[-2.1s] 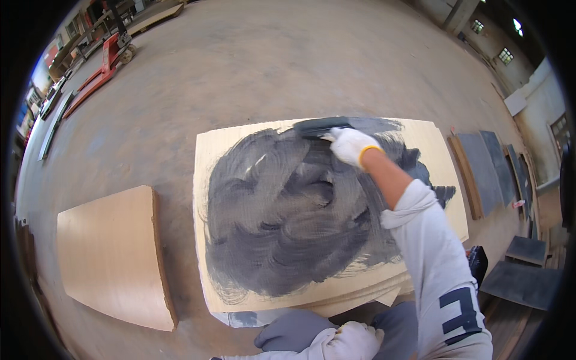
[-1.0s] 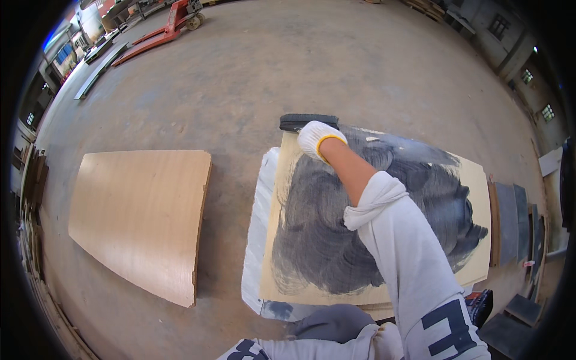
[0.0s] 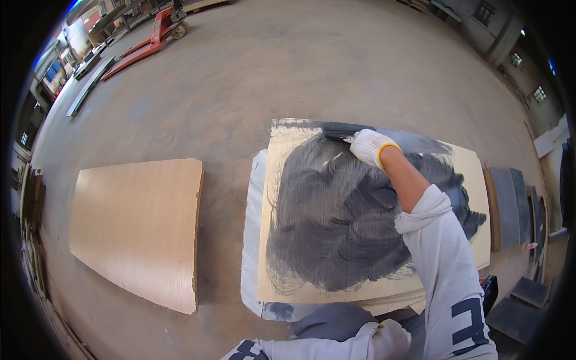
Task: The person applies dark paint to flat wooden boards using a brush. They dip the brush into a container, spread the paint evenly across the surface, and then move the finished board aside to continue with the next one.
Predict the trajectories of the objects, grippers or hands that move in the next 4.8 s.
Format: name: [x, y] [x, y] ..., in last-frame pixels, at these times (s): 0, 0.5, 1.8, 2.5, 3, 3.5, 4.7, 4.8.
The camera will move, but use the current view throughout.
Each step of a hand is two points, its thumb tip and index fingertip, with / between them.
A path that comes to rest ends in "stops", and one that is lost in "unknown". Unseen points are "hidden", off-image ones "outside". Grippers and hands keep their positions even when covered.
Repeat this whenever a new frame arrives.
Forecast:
wide paint brush with wooden handle: [347, 134] [287, 130] [281, 157] [287, 152] [283, 183] [283, 162] [325, 200] [336, 185]
left hand: [398, 346]/[394, 342] [400, 344]/[397, 339] [395, 345]/[392, 340] [407, 340]/[404, 333] [405, 351]/[400, 345] [418, 358]/[412, 353] outside/[356, 357] outside/[355, 354]
right hand: [351, 148]/[349, 147] [299, 138]/[298, 139] [296, 175]/[292, 169] [303, 151]/[298, 148] [305, 182]/[300, 180] [299, 160]/[298, 157] [345, 203]/[340, 194] [352, 187]/[346, 175]

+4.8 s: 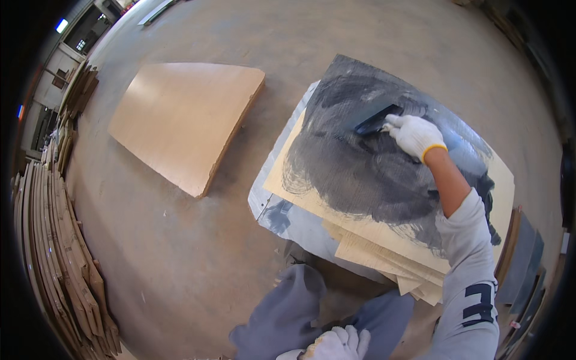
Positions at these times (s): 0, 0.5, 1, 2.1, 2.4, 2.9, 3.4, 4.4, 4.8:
wide paint brush with wooden handle: [378, 122] [420, 105] [359, 85] [292, 164] [294, 167] [297, 178] [348, 163] [332, 190] [329, 195]
left hand: [323, 316]/[326, 282] [330, 319]/[331, 278] [320, 317]/[316, 275] [326, 327]/[309, 278] [316, 319]/[290, 280] [314, 318]/[287, 283] [316, 320]/[298, 289] [303, 308]/[286, 276] [291, 300]/[274, 281]
right hand: [391, 128]/[390, 119] [428, 110]/[429, 110] [370, 86]/[367, 80] [310, 170]/[312, 165] [320, 175]/[313, 160] [320, 187]/[318, 179] [392, 161]/[387, 148] [340, 164]/[339, 156] [340, 171]/[341, 165]

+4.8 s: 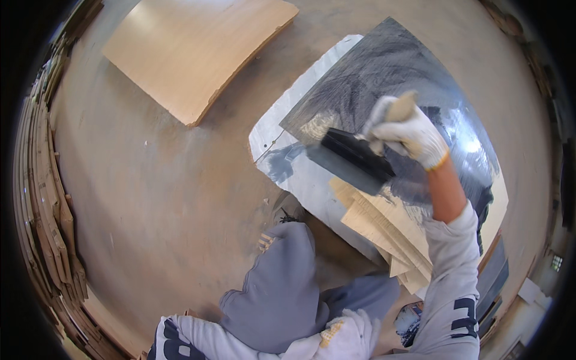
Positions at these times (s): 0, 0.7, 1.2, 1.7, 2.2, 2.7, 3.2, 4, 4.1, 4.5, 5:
wide paint brush with wooden handle: [358, 153] [354, 119] [365, 138] [385, 125] [363, 151] [381, 172] [396, 181] [432, 210] [423, 195] [446, 236] [444, 230]
left hand: [297, 269]/[281, 243] [315, 279]/[304, 249] [322, 288]/[311, 247] [325, 291]/[310, 242] [334, 289]/[319, 243] [318, 288]/[304, 253] [329, 286]/[322, 253] [339, 296]/[339, 272] [342, 299]/[342, 275] [364, 353]/[376, 340] [457, 227]/[456, 207]
right hand: [378, 130]/[379, 124] [372, 87]/[372, 85] [377, 103]/[376, 101] [408, 94]/[406, 91] [376, 124]/[375, 120] [396, 151]/[397, 145] [410, 160]/[409, 152] [445, 196]/[444, 188] [435, 183]/[436, 175] [458, 229]/[460, 220] [462, 207]/[463, 196]

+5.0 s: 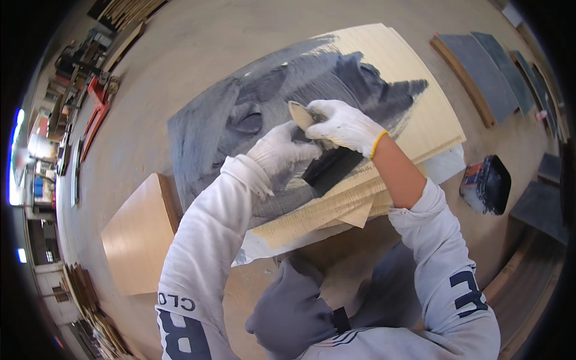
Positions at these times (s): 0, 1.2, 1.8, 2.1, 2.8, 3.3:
wide paint brush with wooden handle: [329, 160] [312, 168] [408, 124] [385, 137] [405, 124] [422, 114]
left hand: [321, 150]/[315, 134] [306, 152]/[301, 150] [413, 107]/[410, 102] [387, 119]/[384, 113] [410, 105]/[406, 101] [429, 97]/[426, 95]
right hand: [310, 132]/[307, 121] [452, 198]/[450, 182] [484, 244]/[490, 226] [472, 253]/[480, 234] [475, 269]/[486, 252] [475, 275]/[487, 260]

